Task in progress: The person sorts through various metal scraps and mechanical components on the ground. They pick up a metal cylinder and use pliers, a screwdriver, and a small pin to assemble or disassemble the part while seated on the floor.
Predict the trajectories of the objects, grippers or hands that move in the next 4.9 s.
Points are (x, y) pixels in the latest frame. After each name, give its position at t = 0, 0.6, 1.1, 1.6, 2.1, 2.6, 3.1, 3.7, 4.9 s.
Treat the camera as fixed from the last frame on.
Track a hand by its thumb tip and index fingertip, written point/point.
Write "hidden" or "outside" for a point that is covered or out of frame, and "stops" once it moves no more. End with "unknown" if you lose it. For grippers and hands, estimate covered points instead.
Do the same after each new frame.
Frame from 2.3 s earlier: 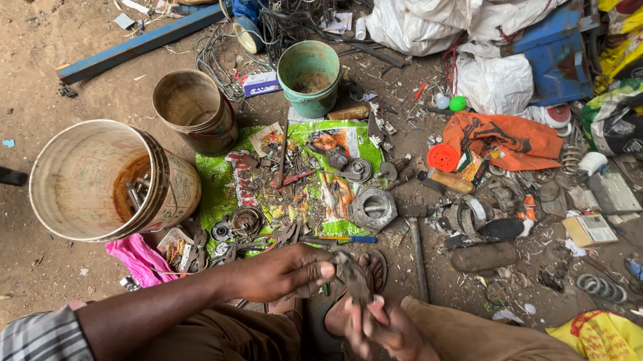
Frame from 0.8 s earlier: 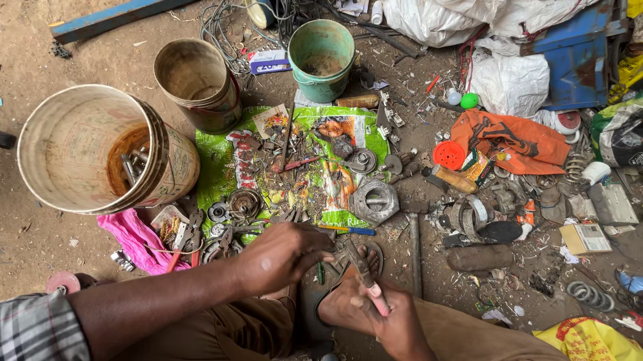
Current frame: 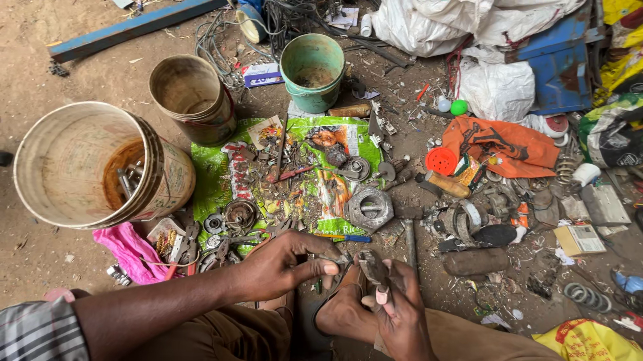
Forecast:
pink-handled pliers: (378, 279) (375, 279) (371, 285) (377, 301) (371, 274) (367, 274) (369, 286) (407, 256) (340, 273)
small metal cylinder fitting: (344, 261) (345, 265) (340, 263) (340, 255) (340, 248) (339, 255) (334, 266) (330, 289) hidden
left hand: (336, 269)/(336, 274) (340, 277)/(339, 280) (330, 275)/(331, 266) (330, 255)/(322, 283) (336, 252)/(335, 266) (342, 262)/(342, 267) (334, 264)/(312, 282) (323, 289)/(328, 300) (68, 170)/(31, 146)
right hand: (366, 297)/(370, 271) (372, 293)/(376, 263) (366, 297)/(375, 279) (368, 338)/(354, 335) (371, 292)/(374, 262) (372, 296)/(372, 270) (378, 304)/(375, 287) (413, 293)/(407, 291) (336, 273)/(334, 262)

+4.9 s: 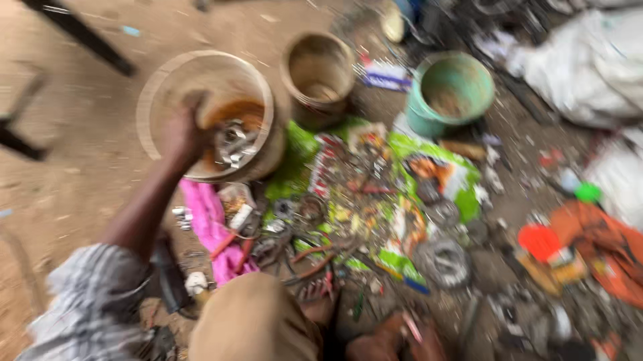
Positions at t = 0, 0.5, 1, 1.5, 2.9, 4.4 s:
pink-handled pliers: (410, 325) (395, 328) (398, 323) stops
left hand: (224, 123)/(206, 90) (334, 226)/(335, 219) (329, 239)/(333, 209) (341, 193)/(348, 183) (341, 201)/(347, 193) (364, 269)/(364, 264)
right hand: (399, 317)/(400, 303) (395, 346)/(396, 330) (379, 220)/(381, 219) (362, 190)/(361, 185) (403, 274)/(398, 279) outside

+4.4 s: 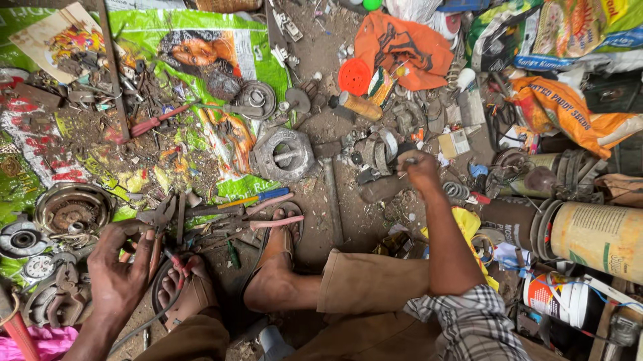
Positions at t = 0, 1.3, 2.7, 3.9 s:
round rusty metal housing: (74, 213) (74, 213) outside outside
left hand: (147, 235)/(144, 230) (136, 249)/(129, 238) (2, 241)/outside (57, 254)/(64, 245)
right hand: (402, 164)/(399, 160) (379, 162)/(379, 148) (266, 169)/(263, 162) (76, 161)/(58, 155)

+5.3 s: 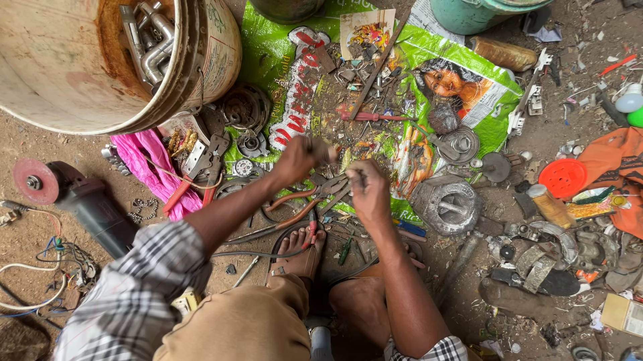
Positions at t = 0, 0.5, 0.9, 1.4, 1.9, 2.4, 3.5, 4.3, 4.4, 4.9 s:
round rusty metal housing: (244, 106) (244, 106) (244, 106) (244, 106) (244, 106) hidden (322, 162) (321, 168) (311, 158) (251, 114)
left hand: (334, 150)/(331, 161) (306, 96)/(313, 83) (310, 101)/(310, 87) (321, 116)/(320, 105) (330, 71)/(335, 61) unknown
right hand: (347, 175)/(344, 172) (386, 174)/(387, 167) (376, 168)/(374, 162) (374, 179)/(372, 177) (378, 194)/(376, 193) (379, 195)/(377, 193) (345, 170)/(351, 171) (364, 174)/(365, 179) (385, 157)/(385, 163) (505, 25)/(497, 36)

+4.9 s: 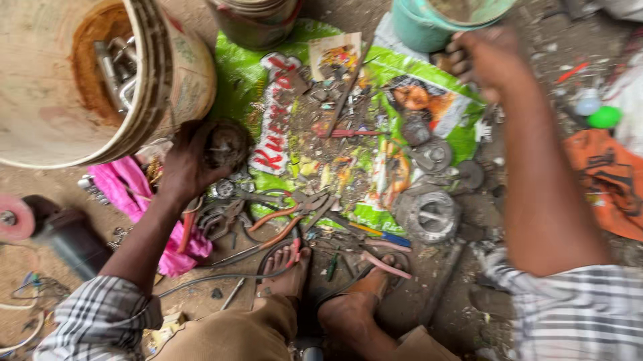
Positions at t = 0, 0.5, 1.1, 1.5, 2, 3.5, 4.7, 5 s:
pink-handled pliers: (363, 247) (363, 247) (363, 247) (363, 247) (363, 247) (379, 292) (364, 279) (366, 279)
small metal pin: hidden hidden hidden (317, 208) (322, 227) (350, 257) (340, 245) (341, 245)
left hand: (229, 175)/(210, 126) (230, 168)/(208, 125) (268, 179)/(259, 152) (313, 219)/(315, 207) (316, 226)/(317, 220) (337, 256)/(340, 251) (334, 249)/(333, 244) (333, 251)/(336, 248)
right hand: (453, 44)/(448, 55) (373, 94)/(368, 85) (319, 128)/(318, 122) (321, 208)/(324, 202) (330, 228)/(333, 223) (385, 331)/(367, 303) (362, 304)/(363, 283) (366, 304)/(365, 283)

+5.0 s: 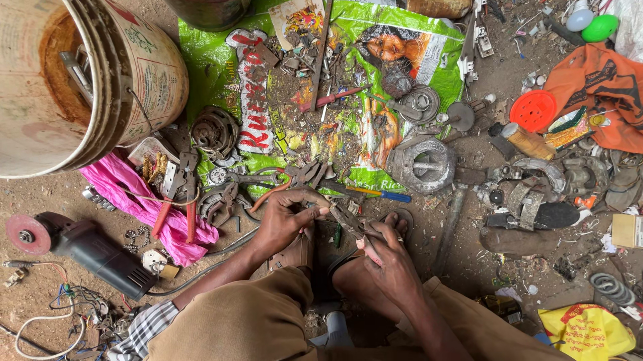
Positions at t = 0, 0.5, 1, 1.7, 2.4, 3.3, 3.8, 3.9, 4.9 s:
pink-handled pliers: (362, 236) (363, 237) (319, 219) (309, 218) (314, 225) (317, 231) (320, 234) (319, 235) (332, 256)
blue and yellow screwdriver: (380, 194) (380, 194) (380, 194) (394, 212) (395, 255) (408, 264) (405, 263) (404, 267) (368, 237)
small metal pin: (331, 204) (335, 204) hidden hidden (328, 205) (336, 217) (339, 218) (340, 219) hidden
left hand: (323, 210)/(327, 208) (320, 214)/(319, 210) (318, 213)/(324, 220) (332, 237)/(321, 232) (329, 242)/(322, 235) (324, 247)/(328, 224) (326, 254)/(329, 231) (326, 256)/(329, 235) (331, 286)/(335, 266)
right hand: (364, 259)/(361, 239) (366, 259)/(361, 237) (343, 248)/(343, 234) (402, 232)/(405, 214) (406, 269)/(403, 250) (420, 280)/(415, 261) (418, 282)/(414, 260) (415, 282)/(414, 263) (351, 250)/(353, 232)

